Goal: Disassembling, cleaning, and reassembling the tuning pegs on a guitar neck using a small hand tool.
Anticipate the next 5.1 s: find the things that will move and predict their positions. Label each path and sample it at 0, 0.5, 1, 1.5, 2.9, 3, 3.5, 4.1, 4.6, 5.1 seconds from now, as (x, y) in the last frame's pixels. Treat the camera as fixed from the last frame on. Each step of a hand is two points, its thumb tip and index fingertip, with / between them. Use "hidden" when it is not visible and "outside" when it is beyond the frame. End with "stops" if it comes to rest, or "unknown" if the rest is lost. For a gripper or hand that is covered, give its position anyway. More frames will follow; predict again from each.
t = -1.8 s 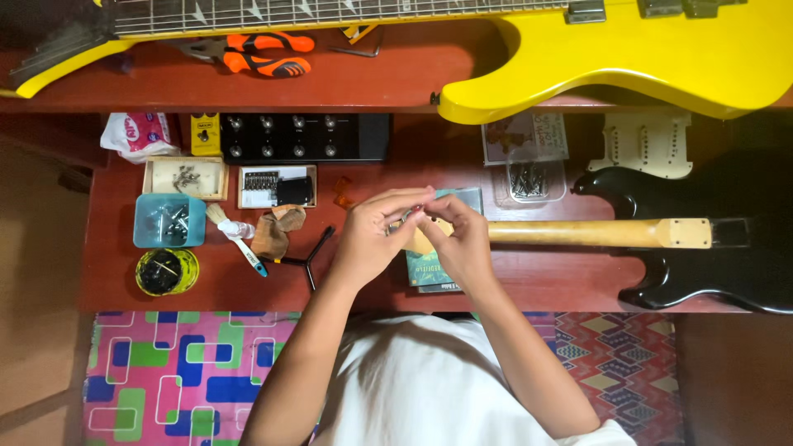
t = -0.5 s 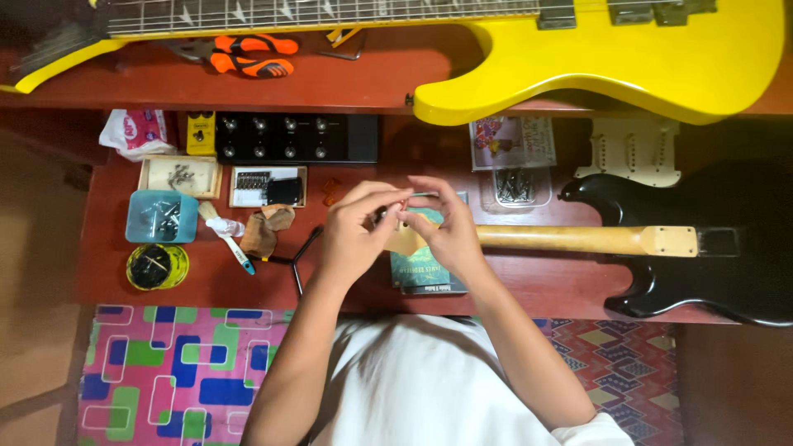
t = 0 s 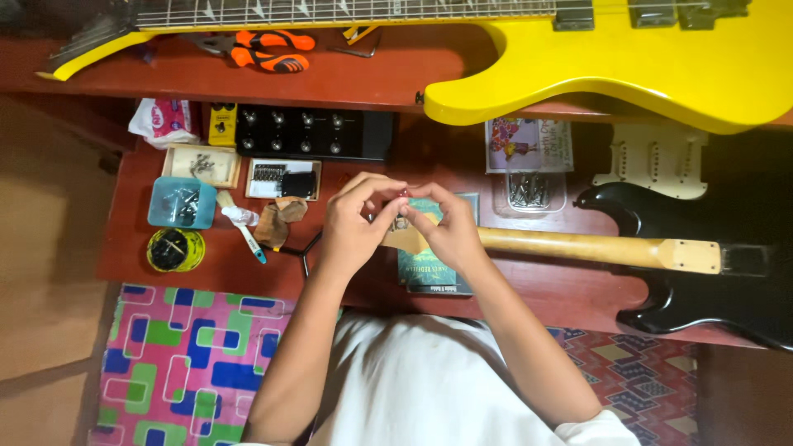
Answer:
small red-handled screwdriver: (403, 196) (408, 199) (454, 213) (442, 226) (177, 215) (164, 212) (119, 199) (160, 207) (190, 217) (196, 209)
chrome tuning peg: (400, 223) (400, 223) (404, 226) (410, 225) (133, 205) (114, 199) (97, 187) (116, 194) (164, 211) (183, 204)
left hand: (403, 203)/(406, 188) (408, 207)/(404, 181) (398, 233)/(403, 231) (407, 231)/(403, 231) (131, 205)/(139, 197) (112, 198)/(119, 193) (93, 188)/(100, 184) (114, 191)/(119, 187) (165, 213)/(167, 210) (179, 211)/(172, 210)
right hand: (403, 210)/(404, 195) (407, 212)/(409, 192) (456, 223)/(449, 208) (440, 235)/(436, 222) (157, 216)/(160, 221) (143, 211)/(145, 211) (95, 198)/(103, 195) (150, 211)/(148, 214) (175, 222)/(186, 223) (185, 216)/(201, 225)

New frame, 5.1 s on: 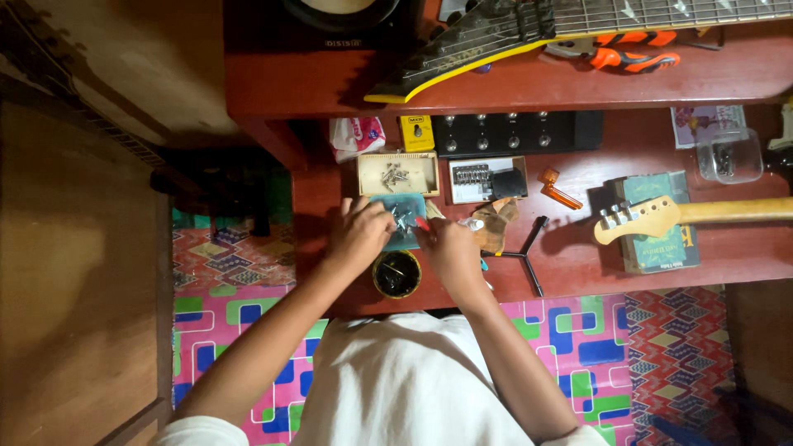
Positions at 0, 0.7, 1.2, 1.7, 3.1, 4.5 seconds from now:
small red-handled screwdriver: (424, 225) (423, 220) (595, 237) (698, 222) (723, 212) (735, 212)
left hand: (392, 229)/(389, 229) (397, 235)/(385, 233) (513, 254)/(522, 252) (643, 249)/(640, 203) (624, 205)/(616, 198) (766, 215)/(766, 192)
right hand: (417, 235)/(430, 241) (413, 216)/(423, 222) (579, 232)/(566, 248) (689, 219)/(685, 217) (710, 207)/(709, 215) (709, 215)/(730, 195)

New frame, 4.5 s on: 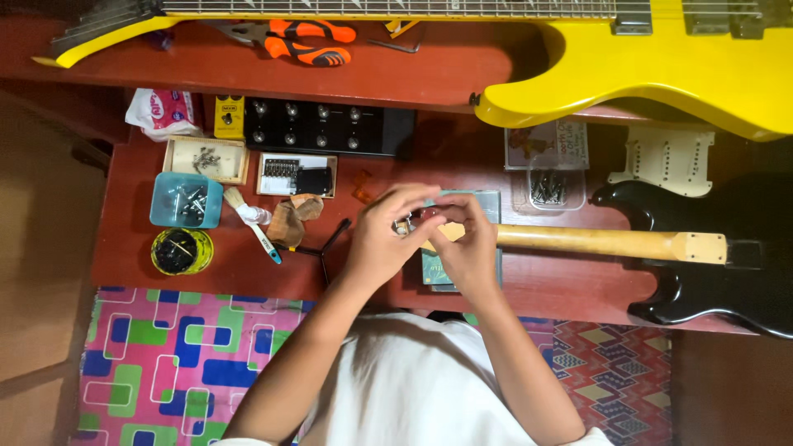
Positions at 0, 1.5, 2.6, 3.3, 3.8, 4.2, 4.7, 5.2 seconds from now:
small red-handled screwdriver: (430, 216) (430, 211) (422, 210) (398, 197) (393, 223) (366, 236) (233, 243) (103, 192)
chrome tuning peg: hidden hidden hidden (413, 225) (418, 225) (402, 230) (274, 244) (175, 194)
left hand: (445, 220)/(438, 195) (445, 217)/(437, 200) (434, 217)/(434, 200) (409, 196)/(410, 178) (411, 229)/(413, 203) (398, 240)/(405, 225) (268, 239)/(272, 227) (117, 186)/(127, 179)
right hand: (428, 219)/(439, 200) (420, 225)/(427, 205) (420, 221)/(421, 207) (424, 234)/(425, 231) (424, 233)/(423, 228) (414, 234)/(410, 228) (286, 238)/(290, 232) (176, 197)/(184, 193)

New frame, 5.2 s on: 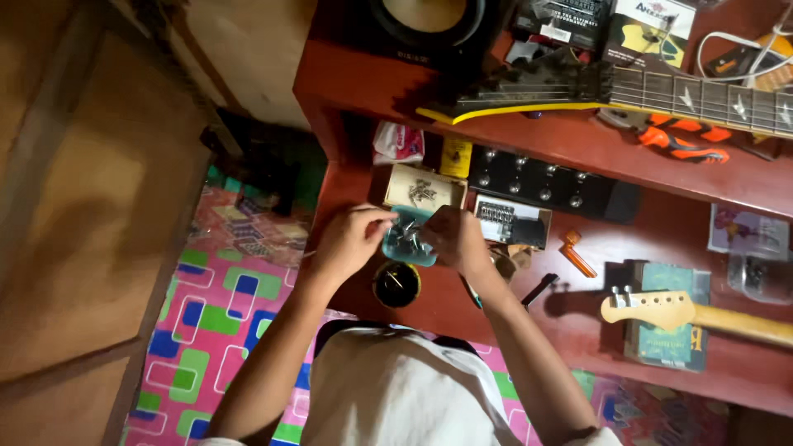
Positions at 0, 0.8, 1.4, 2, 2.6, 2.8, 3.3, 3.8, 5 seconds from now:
small red-handled screwdriver: (373, 228) (368, 239) (443, 248) (738, 343) (730, 328) (729, 327) (735, 318) (735, 316) (727, 310)
left hand: (391, 224)/(396, 217) (382, 233)/(387, 227) (461, 246)/(473, 220) (645, 335)/(636, 287) (635, 289)/(624, 282) (627, 288)/(616, 281) (766, 331)/(783, 322) (754, 331)/(757, 313) (751, 322)/(757, 309)
right hand: (421, 237)/(424, 232) (414, 243)/(414, 249) (446, 311)/(459, 292) (722, 334)/(709, 334) (720, 324)/(709, 322) (718, 322)/(708, 321) (707, 316)/(702, 313) (707, 317)/(728, 307) (703, 317)/(726, 291)

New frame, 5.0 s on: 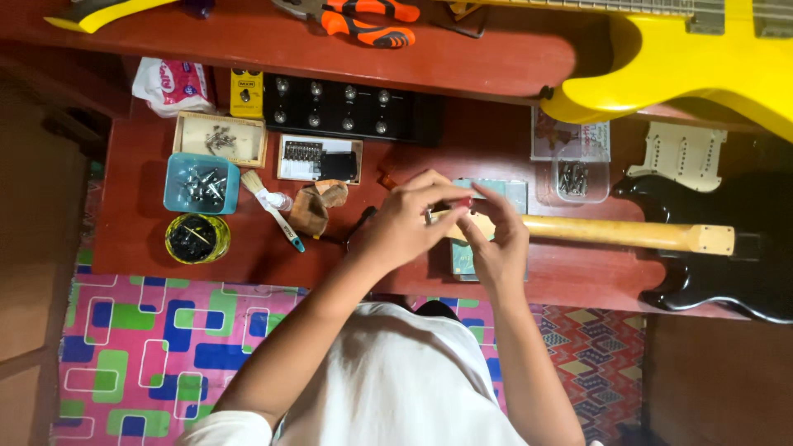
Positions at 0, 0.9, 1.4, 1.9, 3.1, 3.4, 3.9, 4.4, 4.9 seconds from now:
small red-handled screwdriver: (460, 203) (465, 201) (472, 205) (452, 199) (410, 201) (412, 206) (243, 199) (108, 137) (67, 157)
chrome tuning peg: (436, 217) (436, 217) (436, 217) (436, 217) (436, 221) (437, 225) (284, 210) hidden hidden
left hand: (466, 209)/(471, 195) (469, 213)/(474, 192) (474, 215)/(472, 196) (471, 208)/(454, 194) (433, 207)/(430, 209) (440, 207)/(438, 210) (274, 192)/(278, 191) (123, 139)/(128, 127) (94, 143)/(112, 138)
right hand: (455, 217)/(470, 187) (455, 218)/(465, 203) (460, 215)/(474, 208) (443, 232)/(447, 234) (450, 226)/(450, 220) (444, 235)/(446, 227) (285, 224)/(287, 211) (218, 194)/(212, 201) (195, 191)/(204, 181)

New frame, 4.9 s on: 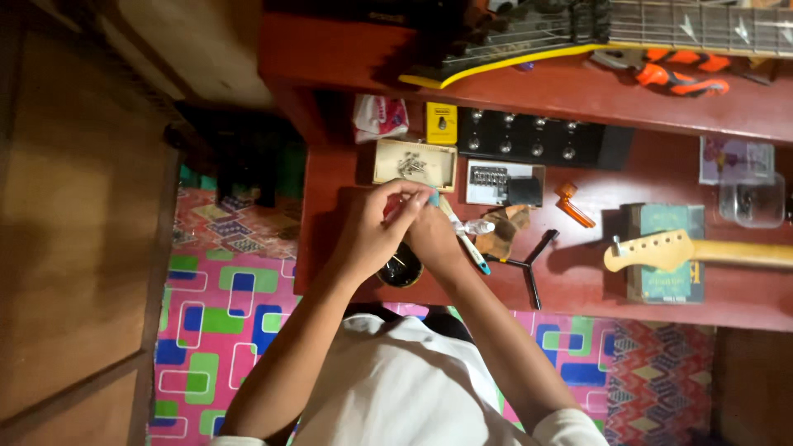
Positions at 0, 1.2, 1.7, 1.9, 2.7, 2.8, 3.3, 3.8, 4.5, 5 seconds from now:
small red-handled screwdriver: (395, 211) (744, 269) (740, 265) (739, 267) (725, 271) (727, 270) (726, 268) (741, 274) (733, 274) (727, 276)
left hand: (429, 199)/(434, 192) (616, 238)/(601, 234) (597, 236)/(585, 237) (593, 235)/(581, 237) (600, 236)/(589, 238) (599, 235)/(587, 238) (591, 235)/(581, 237) (775, 284)/(789, 274) (754, 281)/(768, 278) (756, 286)/(753, 272)
right hand: (400, 222)/(406, 212) (736, 264)/(720, 267) (734, 260)/(715, 262) (730, 261)/(713, 263) (715, 266)/(705, 268) (720, 266)/(706, 269) (714, 264)/(704, 270) (699, 270)/(713, 246) (690, 276)/(707, 263) (691, 277)/(708, 266)

